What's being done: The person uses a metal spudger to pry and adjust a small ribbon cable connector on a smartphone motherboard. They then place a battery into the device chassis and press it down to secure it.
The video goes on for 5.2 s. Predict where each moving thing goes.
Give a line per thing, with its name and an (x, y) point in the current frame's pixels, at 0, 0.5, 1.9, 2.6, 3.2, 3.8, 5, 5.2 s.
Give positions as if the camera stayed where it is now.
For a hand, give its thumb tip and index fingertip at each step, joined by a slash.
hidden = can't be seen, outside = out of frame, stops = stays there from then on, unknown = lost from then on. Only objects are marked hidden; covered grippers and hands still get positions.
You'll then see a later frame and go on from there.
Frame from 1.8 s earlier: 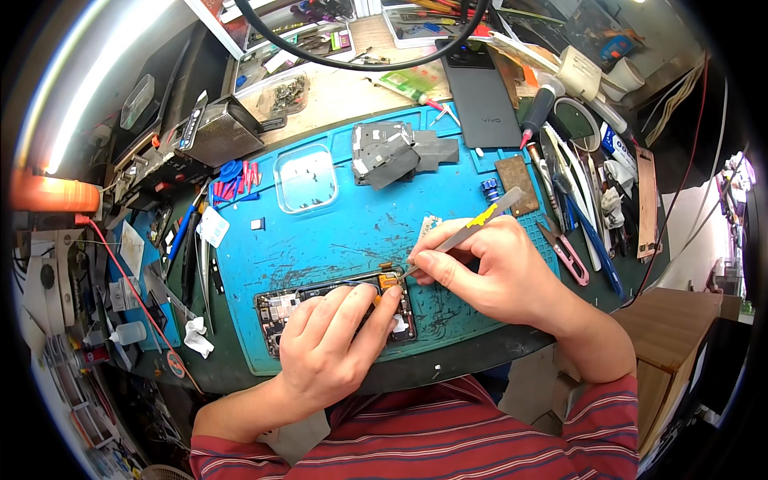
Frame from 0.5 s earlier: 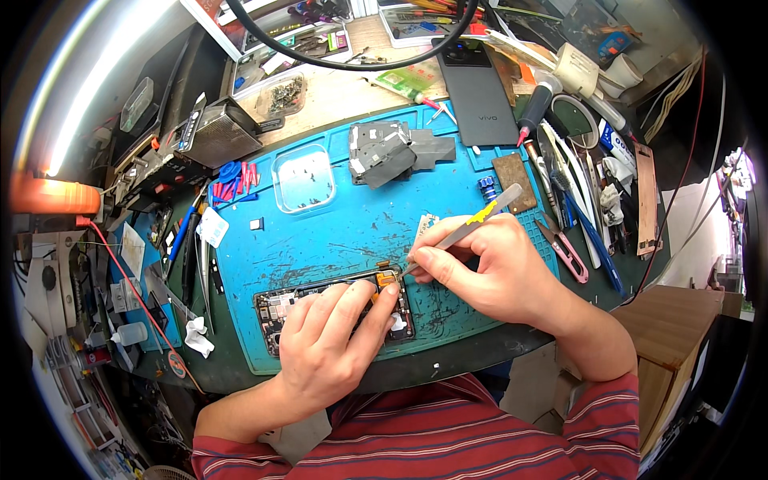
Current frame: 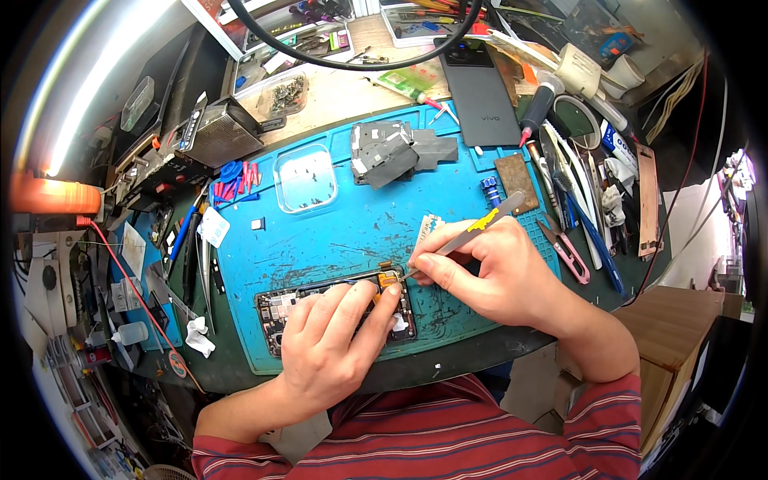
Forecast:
metal tweezers with yellow band: (470, 232) (471, 227) hidden hidden (473, 239) (479, 282) stops

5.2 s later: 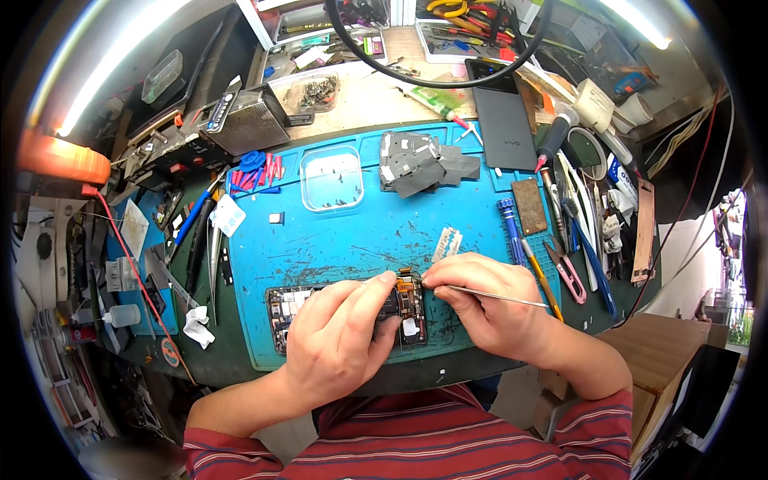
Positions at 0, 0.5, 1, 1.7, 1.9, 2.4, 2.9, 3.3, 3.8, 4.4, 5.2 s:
metal tweezers with yellow band: (487, 294) (505, 299) (444, 320) (452, 324) (449, 325) (448, 325) (448, 327) (444, 330) (441, 331) (441, 339) (439, 340)
left hand: (384, 317)/(392, 274) (375, 316)/(393, 271) (370, 309)/(388, 265) (380, 308)/(404, 277) (389, 321)/(405, 278) (385, 326)/(403, 290) (384, 328)/(403, 291) (387, 331)/(398, 291) (378, 327)/(404, 285) (372, 327)/(400, 285) (369, 325)/(399, 285)
right hand: (434, 291)/(434, 279) (460, 288)/(453, 269) (458, 301)/(412, 277) (458, 302)/(424, 273) (457, 304)/(420, 274) (456, 303)/(419, 271) (456, 302)/(416, 273) (455, 306)/(418, 276) (455, 307)/(419, 275) (451, 312)/(424, 282) (449, 314)/(422, 285)

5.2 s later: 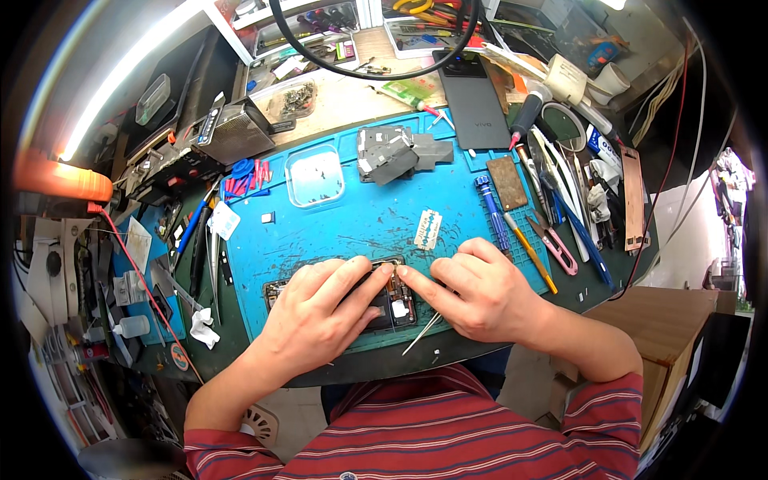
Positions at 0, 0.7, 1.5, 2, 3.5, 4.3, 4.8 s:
metal tweezers with yellow band: (431, 322) (446, 349) (433, 356) (450, 341) (452, 334) (468, 333) (467, 335)
left hand: (363, 314)/(387, 272) (361, 315)/(387, 273) (360, 305)/(382, 275) (360, 305)/(383, 274) (360, 317)/(371, 288) (388, 340)/(390, 292) (392, 341)/(389, 292)
right hand: (439, 296)/(409, 269) (432, 307)/(433, 299) (425, 309)/(423, 299) (440, 300)/(407, 268) (439, 293)/(409, 271) (452, 303)/(410, 284) (451, 304)/(411, 284)

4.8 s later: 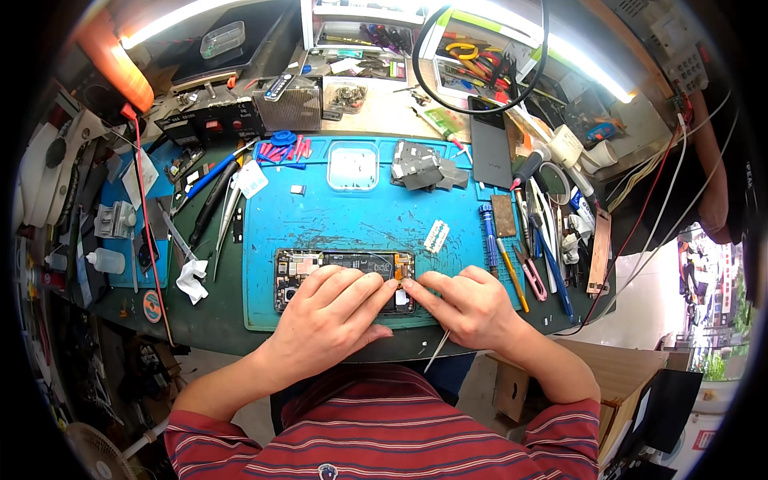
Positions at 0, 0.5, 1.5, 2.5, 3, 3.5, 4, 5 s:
metal tweezers with yellow band: (443, 341) (439, 344) (440, 341) (443, 343) (460, 240) (470, 243) stops
small black phone speaker module: (424, 178) (424, 178) (424, 178) (424, 178) (424, 178) (417, 179) (455, 267) hidden
left hand: (379, 332)/(392, 283) (377, 329)/(391, 284) (378, 330)/(394, 282) (374, 307)/(395, 268) (361, 284)/(356, 269) (294, 283)/(300, 251) (344, 322)/(366, 311) (379, 326)/(399, 273)
right hand: (437, 308)/(410, 282) (435, 309)/(411, 281) (434, 305)/(410, 275) (432, 309)/(408, 284) (462, 249)/(472, 241) (422, 170)/(425, 153) (466, 253)/(465, 246) (422, 299)/(412, 275)

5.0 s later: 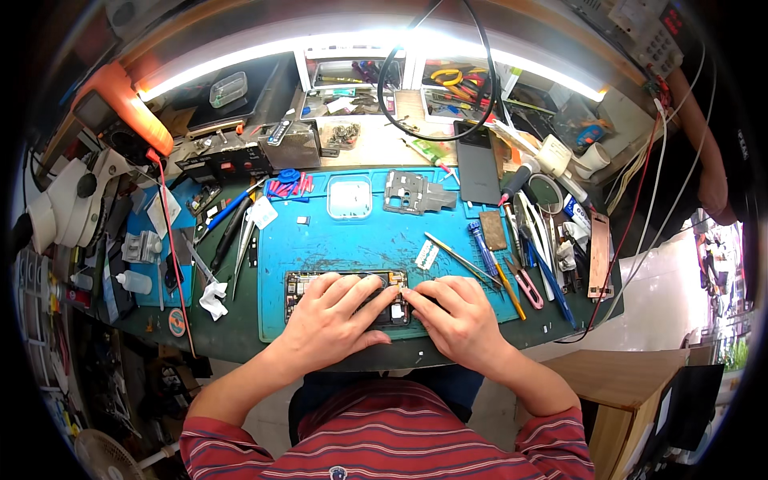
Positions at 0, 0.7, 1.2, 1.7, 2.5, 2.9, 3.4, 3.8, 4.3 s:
small black phone speaker module: hidden hidden hidden hidden hidden hidden hidden (424, 309) (443, 298)
right hand: (420, 313)/(408, 291) (423, 316)/(408, 291) (422, 317)/(407, 293) (423, 320)/(408, 294) (425, 316)/(410, 294) (426, 319)/(410, 295) (424, 324)/(409, 295) (419, 323)/(399, 290) (453, 310)/(457, 281)

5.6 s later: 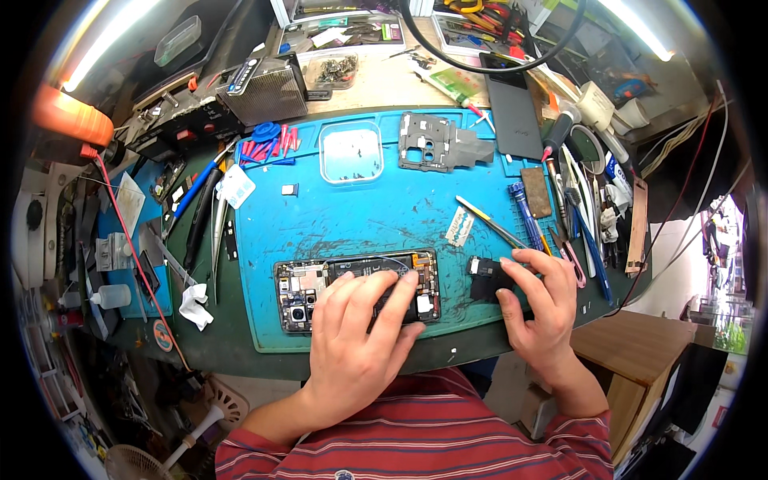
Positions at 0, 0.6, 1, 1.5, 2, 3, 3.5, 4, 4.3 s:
small black phone speaker module: (491, 278) (481, 260) (481, 260) (481, 260) (481, 260) (481, 260) (481, 260) (481, 260) (486, 278)
right hand: (500, 291)/(504, 263) (454, 306)/(435, 279) (456, 307)/(436, 279) (456, 299)/(444, 265) (460, 304)/(439, 268) (452, 312)/(436, 276) (452, 311)/(435, 274) (450, 305)/(434, 273) (495, 271)/(498, 250)

